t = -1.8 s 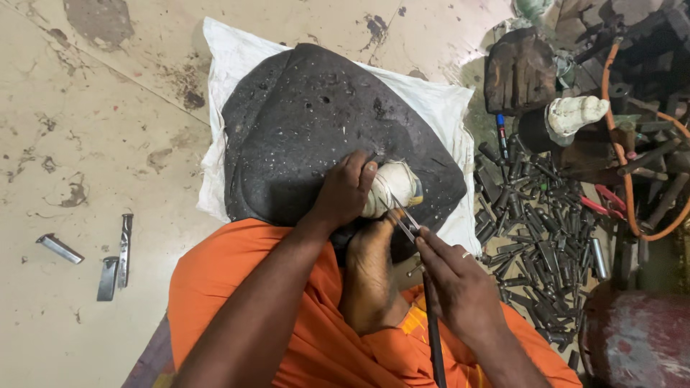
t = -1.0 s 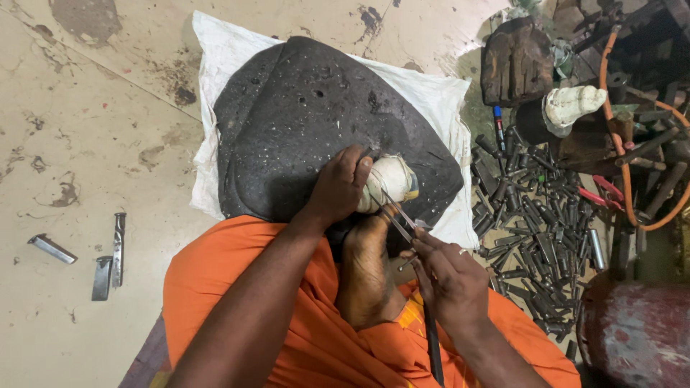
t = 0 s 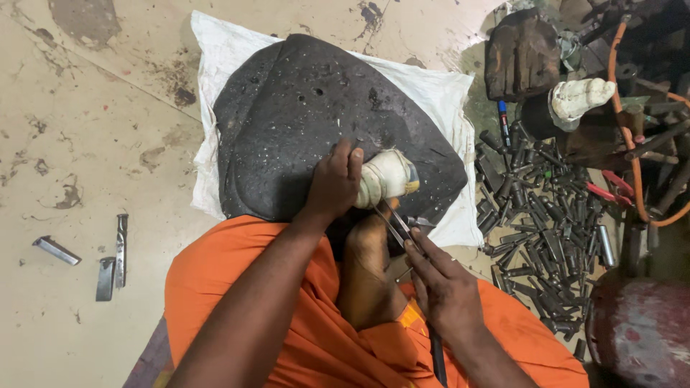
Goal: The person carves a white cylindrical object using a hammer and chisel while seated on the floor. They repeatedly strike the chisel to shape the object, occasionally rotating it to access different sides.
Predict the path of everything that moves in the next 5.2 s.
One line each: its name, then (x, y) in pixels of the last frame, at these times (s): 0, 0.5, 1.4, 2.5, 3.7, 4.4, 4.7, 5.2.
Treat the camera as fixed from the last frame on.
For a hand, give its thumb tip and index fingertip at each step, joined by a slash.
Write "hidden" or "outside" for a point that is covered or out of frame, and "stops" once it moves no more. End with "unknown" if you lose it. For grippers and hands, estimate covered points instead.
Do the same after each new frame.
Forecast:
white cylindrical workpiece: (386, 178) (395, 173) (398, 172) (385, 144) (370, 111) (357, 93) (349, 86) (336, 72)
metal divider compass: (398, 227) (406, 222) (411, 219) (408, 193) (396, 159) (389, 146) (382, 143) (369, 119)
slim flat steel chisel: (355, 148) (361, 143) (365, 142) (348, 124) (320, 68) (310, 53) (300, 45) (281, 34)
left hand: (365, 140)/(359, 136) (370, 138)/(367, 130) (374, 139)/(372, 138) (361, 114)/(356, 123) (333, 59)/(330, 63) (323, 38)/(324, 58) (311, 28)/(313, 46) (290, 12)/(293, 29)
right hand: (412, 267)/(407, 244) (414, 265)/(412, 234) (418, 268)/(416, 233) (430, 230)/(417, 207) (420, 192)/(403, 168) (409, 180)/(397, 158) (404, 175)/(389, 152) (390, 151)/(379, 132)

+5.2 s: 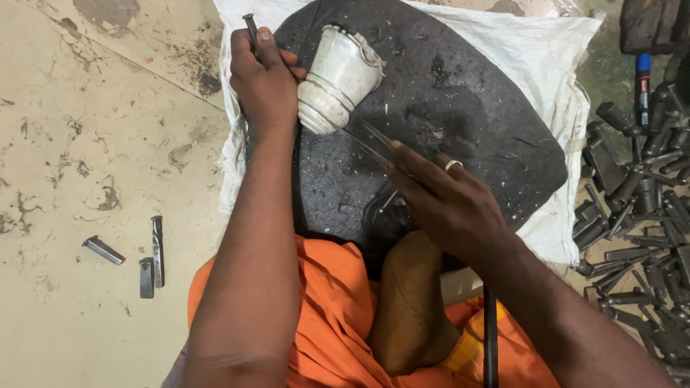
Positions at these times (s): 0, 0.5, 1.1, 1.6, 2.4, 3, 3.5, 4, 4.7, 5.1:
white cylindrical workpiece: (339, 80) (314, 57) (303, 49) (315, 51) (450, 300) (513, 276) (558, 296) (477, 289) (486, 259) (479, 244)
metal divider compass: (382, 150) (362, 124) (370, 130) (519, 189) (535, 244) stops
black-handled hammer: (491, 307) (491, 307) (491, 307) (491, 307) (491, 307) (491, 307) (487, 328) (491, 359) outside outside
slim flat steel chisel: (253, 34) (251, 21) (245, 16) (284, 39) hidden hidden hidden hidden hidden hidden
left hand: (261, 1)/(273, 23) outside/(268, 13) outside/(264, 3) (340, 81)/(269, 35) (522, 322)/(465, 263) (619, 240)/(527, 219) (571, 350)/(604, 289) (521, 324)/(451, 256) (536, 278)/(481, 232) (500, 295)/(501, 279)
right hand: (413, 192)/(395, 169) (396, 166)/(377, 142) (395, 156)/(373, 135) (534, 229)/(542, 206) (528, 386)/(543, 356) outside/(531, 364) outside/(542, 343) outside/(521, 365) outside/(543, 365) outside/(541, 351)

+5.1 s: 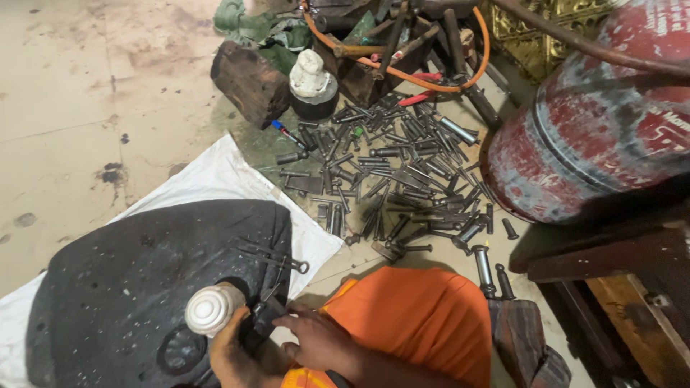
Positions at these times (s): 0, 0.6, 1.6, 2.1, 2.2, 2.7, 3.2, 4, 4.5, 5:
black-handled hammer: (296, 343) (291, 313) (291, 313) (281, 328) (280, 325) (296, 248) (246, 232) (144, 214) (192, 218) (187, 228)
round-headed steel chisel: hidden hidden (361, 210) (215, 372) outside (110, 303) (137, 299) (138, 296) (145, 297) (140, 293)
left hand: (233, 317)/(238, 306) (231, 287)/(235, 276) (266, 293)/(273, 278) (221, 374)/(230, 350) outside/(187, 377) (126, 307)/(110, 290) (143, 305)/(135, 287) (145, 301)/(129, 281) (143, 289)/(141, 286) (148, 299)/(138, 282)
right hand: (287, 349)/(275, 322) (337, 257)/(337, 240) (372, 210)/(371, 208) (299, 353)/(292, 322) (296, 340)/(288, 305) (327, 278)/(322, 247) (293, 263)/(288, 228) (205, 258)/(191, 210) (248, 252)/(242, 214) (242, 261)/(238, 221)

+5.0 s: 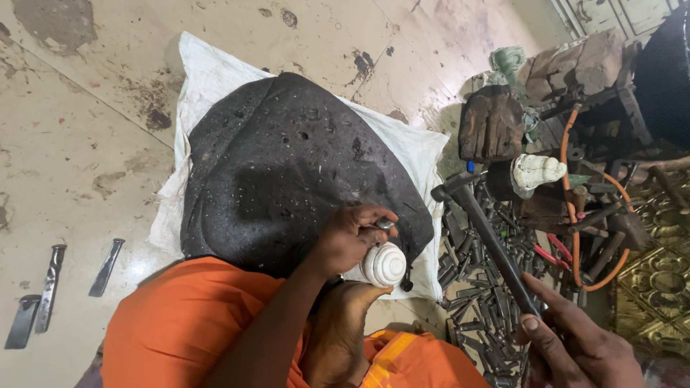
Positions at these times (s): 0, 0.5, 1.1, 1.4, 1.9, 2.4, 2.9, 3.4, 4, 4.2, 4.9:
black-handled hammer: (494, 246) (603, 189) (620, 185) (607, 194) (588, 207) (526, 235) (435, 252) (488, 246) (434, 266) (482, 258) (438, 242)
round-headed steel chisel: (384, 226) (383, 228) (379, 229) (380, 230) (379, 230) (380, 226) (382, 231) (378, 234) (375, 239) (367, 238) (379, 293)
left hand: (384, 236)/(395, 220) (382, 237)/(390, 216) (380, 239)/(384, 214) (377, 238)/(385, 213) (377, 240)/(385, 210) (381, 235)/(388, 207) (379, 238)/(387, 211) (373, 240)/(380, 216) (366, 244)/(372, 216) (363, 240)/(362, 213) (418, 310)/(400, 267)
right hand: (530, 325)/(534, 287) (582, 307)/(592, 260) (600, 314)/(616, 267) (536, 323)/(535, 278) (590, 323)/(606, 272) (555, 329)/(564, 294) (494, 335)/(486, 293) (509, 335)/(510, 289) (486, 349)/(480, 305) (500, 335)/(515, 296) (415, 278)/(409, 258)

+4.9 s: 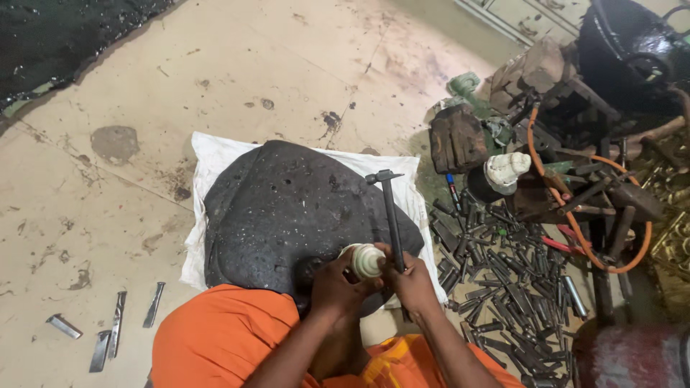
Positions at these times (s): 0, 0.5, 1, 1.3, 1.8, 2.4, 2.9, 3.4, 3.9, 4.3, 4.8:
white cylindrical workpiece: (365, 261) (354, 275) (344, 278) (318, 278) (322, 275) (334, 272) (331, 264) stops
black-handled hammer: (394, 228) (357, 236) (360, 237) (327, 238) (335, 222) (361, 232) (348, 234) (339, 232) (326, 164) (307, 158) (346, 193)
round-headed steel chisel: (349, 275) (325, 272) (312, 279) (290, 282) (290, 284) (258, 253) (273, 247) (298, 237) (298, 237) (301, 238) (302, 240)
left hand: (381, 280)/(365, 253) (339, 290)/(354, 256) (324, 286)/(337, 258) (300, 287)/(311, 259) (294, 283)/(311, 255) (266, 249)/(258, 231) (285, 244)/(279, 235) (305, 238)/(300, 227) (303, 238)/(291, 218) (304, 242)/(294, 217) (306, 248)/(297, 219)
right hand: (381, 261)/(376, 247) (369, 271)/(374, 267) (363, 276)/(358, 271) (334, 272)/(343, 265) (338, 263)/(340, 258) (352, 265)/(350, 258) (360, 269)/(366, 257) (357, 259)/(361, 227) (357, 209)/(351, 183) (344, 198)/(334, 166) (376, 237)/(372, 209)

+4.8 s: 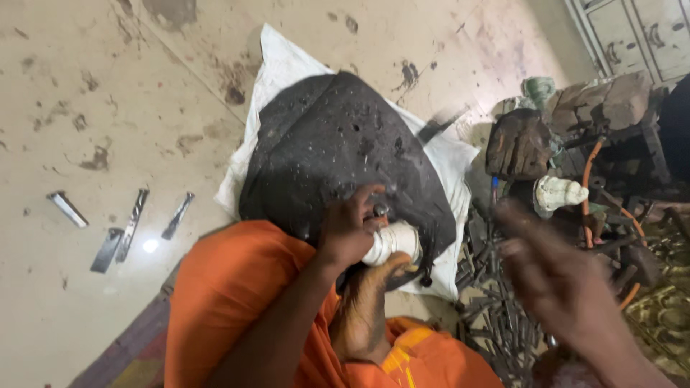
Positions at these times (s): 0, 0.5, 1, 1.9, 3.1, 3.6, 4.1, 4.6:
black-handled hammer: (478, 189) (445, 248) (517, 254) (510, 303) (558, 277) (465, 273) (431, 287) (466, 302)
round-headed steel chisel: (379, 212) (383, 221) (384, 225) (379, 221) (385, 228) (387, 240) (388, 243) (388, 251)
left hand: (380, 222)/(382, 188) (383, 228)/(383, 198) (383, 232)/(385, 207) (382, 227)/(389, 206) (384, 230)/(392, 208) (389, 240)/(392, 222) (386, 242)/(395, 224) (393, 252)/(398, 234)
right hand: (503, 254)/(501, 218) (495, 301)/(496, 257) (502, 323)/(516, 281) (498, 329)/(509, 298) (496, 323)/(514, 286) (474, 336)/(486, 299) (458, 345)/(470, 309) (465, 345)/(467, 331)

